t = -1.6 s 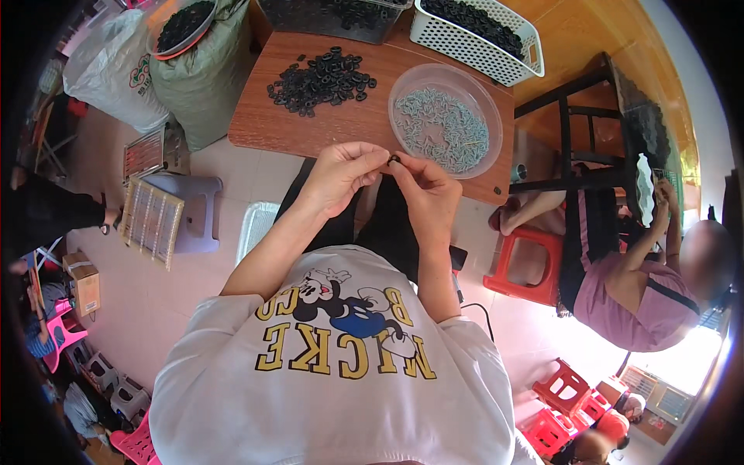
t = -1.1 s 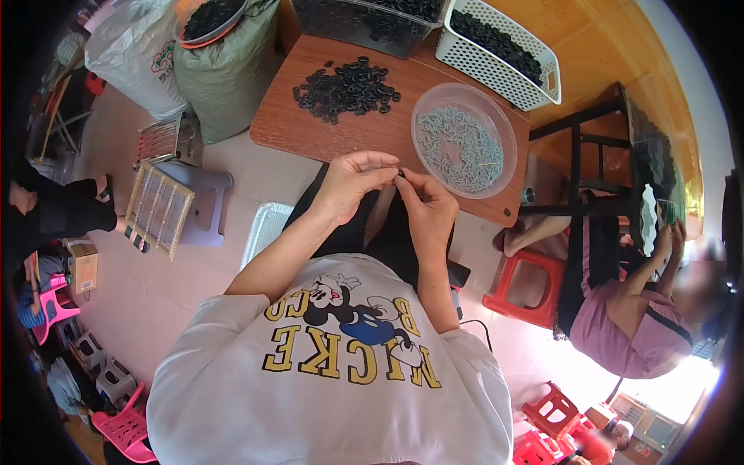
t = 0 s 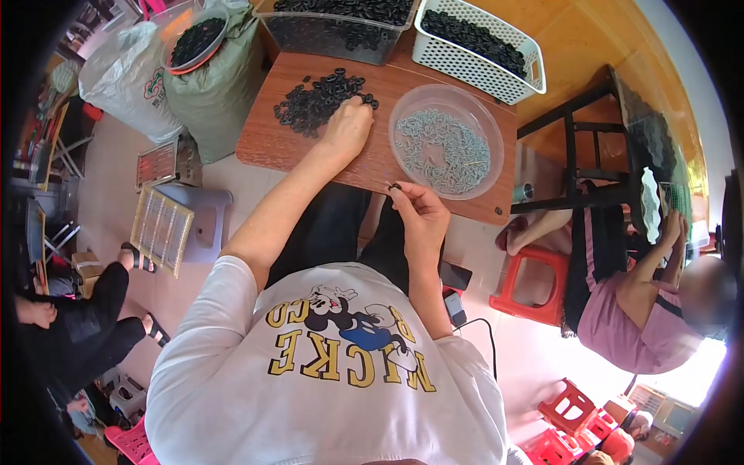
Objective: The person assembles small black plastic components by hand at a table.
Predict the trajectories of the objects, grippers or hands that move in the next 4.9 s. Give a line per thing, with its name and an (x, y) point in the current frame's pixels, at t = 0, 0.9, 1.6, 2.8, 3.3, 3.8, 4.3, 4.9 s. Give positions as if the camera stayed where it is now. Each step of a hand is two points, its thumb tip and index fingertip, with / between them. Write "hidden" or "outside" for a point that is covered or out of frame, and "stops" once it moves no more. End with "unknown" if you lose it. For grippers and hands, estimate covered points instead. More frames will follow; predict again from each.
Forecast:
small black plastic base piece: (394, 187) (348, 170) (353, 177) (365, 151) hidden hidden hidden hidden
small black plastic cap piece: hidden (348, 155) (354, 170) (365, 149) hidden hidden hidden hidden
small black plastic base piece: hidden hidden hidden hidden hidden hidden (359, 157) (398, 229)
tiny metal spring: (389, 187) (347, 169) hidden hidden hidden hidden hidden hidden
left hand: (368, 119)/(366, 113) (332, 159)/(340, 149) (342, 174)/(345, 166) (341, 190)/(336, 152) (324, 196)/(323, 172) (314, 203)/(318, 188) (324, 174)/(329, 161) (435, 152)/(433, 148)
right hand: (396, 192)/(398, 185) (354, 171)/(356, 166) (358, 179)/(358, 164) (372, 159)/(375, 142) (401, 76)/(406, 69) (342, 129)/(343, 121) (361, 164)/(359, 157) (403, 233)/(398, 227)

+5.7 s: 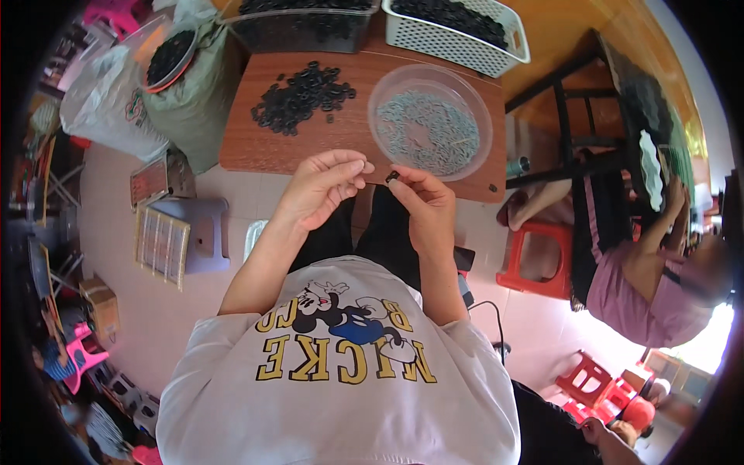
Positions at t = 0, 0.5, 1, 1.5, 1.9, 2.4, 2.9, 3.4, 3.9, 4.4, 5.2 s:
small black plastic base piece: (392, 177) (347, 171) (348, 176) (347, 175) (343, 177) (339, 181) (350, 179) (335, 162) (330, 172) stops
small black plastic cap piece: hidden hidden hidden hidden hidden hidden hidden (316, 144) (322, 156) (325, 164) (332, 170)
tiny metal spring: (369, 165) (337, 165) (344, 173) (343, 176) (340, 178) (335, 183) (345, 180) (331, 164) (326, 174) hidden hidden
left hand: (356, 164)/(363, 158) (323, 166)/(326, 158) (331, 173)/(334, 163) (333, 178)/(337, 162) (327, 176)/(329, 157) (322, 177)/(325, 159) (294, 128)/(290, 117) (303, 144)/(315, 136) (310, 158)/(318, 145) (315, 171)/(320, 161) (324, 187)/(327, 165)
right hand: (392, 186)/(393, 168) (351, 179)/(353, 168) (352, 182)/(354, 173) (347, 184)/(349, 178) (347, 186)/(351, 175) (344, 186)/(347, 179) (353, 186)/(355, 180) (338, 171)/(341, 144) (329, 181)/(329, 168) (334, 181)/(336, 173) (338, 183)/(337, 159)

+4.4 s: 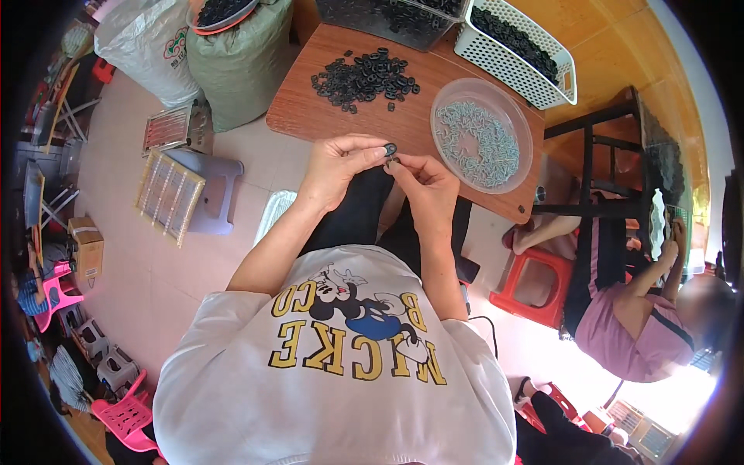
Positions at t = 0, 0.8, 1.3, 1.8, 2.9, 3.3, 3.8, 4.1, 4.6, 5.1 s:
small black plastic base piece: (392, 162) (394, 160) (398, 163) (395, 169) (588, 34) hidden hidden hidden hidden hidden
small black plastic cap piece: (389, 149) (394, 155) (398, 158) (395, 167) (588, 33) hidden hidden hidden hidden hidden
small black plastic base piece: (391, 106) (391, 106) (391, 106) (391, 106) (391, 106) (395, 106) (380, 144) (369, 171) (400, 180) (402, 206)
left hand: (378, 153)/(384, 144) (383, 170)/(390, 150) (386, 170)/(394, 152) (383, 177)/(390, 158) (366, 194)/(368, 168) (357, 204)/(364, 191) (346, 189)/(352, 181) (356, 164)/(363, 176) (390, 179)/(393, 194) (432, 125)/(436, 120)
right hand: (394, 167)/(396, 160) (396, 169)/(400, 146) (399, 173)/(404, 152) (396, 179)/(400, 160) (588, 51)/(601, 48) (392, 108)/(399, 106) (385, 112)/(389, 114) (376, 178)/(375, 171) (401, 188)/(402, 181) (403, 206)/(398, 204)

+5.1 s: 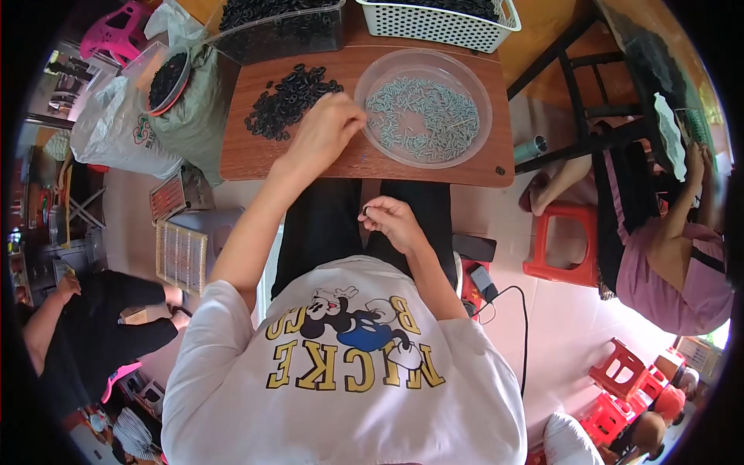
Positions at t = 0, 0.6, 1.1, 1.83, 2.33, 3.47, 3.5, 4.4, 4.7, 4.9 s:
small black plastic base piece: (366, 210) (362, 206) (363, 210) (316, 161) (320, 173) (327, 181) (329, 180) (308, 168) (307, 176) (308, 176)
small black plastic cap piece: hidden hidden hidden hidden hidden hidden hidden (315, 151) (318, 156) (327, 163)
tiny metal spring: hidden hidden (387, 105) (333, 162) (337, 174) (340, 180) (342, 180) (328, 166) (327, 174) hidden
left hand: (357, 121)/(359, 114) (374, 121)/(377, 119) (379, 111)/(382, 106) (318, 163)/(323, 150) (325, 175)/(329, 152) (300, 123)/(297, 116) (301, 122)/(298, 116) (304, 158)/(308, 149) (309, 162)/(309, 155) (315, 168)/(317, 162)
right hand: (371, 209)/(367, 208) (365, 206)/(361, 204) (368, 210)/(364, 209) (340, 169)/(339, 156) (345, 181)/(346, 170) (347, 183)/(347, 176) (348, 183)/(347, 176) (334, 167)/(333, 159) (335, 172)/(336, 166) (336, 175)/(338, 167)

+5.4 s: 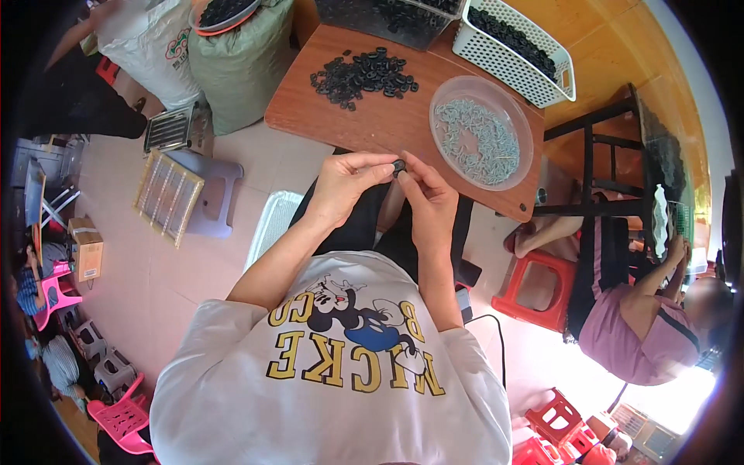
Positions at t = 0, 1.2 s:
small black plastic base piece: (398, 171) (381, 199)
small black plastic cap piece: (399, 165) (382, 196)
left hand: (387, 169)/(393, 157) (369, 213)/(379, 188)
right hand: (401, 176)/(406, 154) (384, 209)/(389, 186)

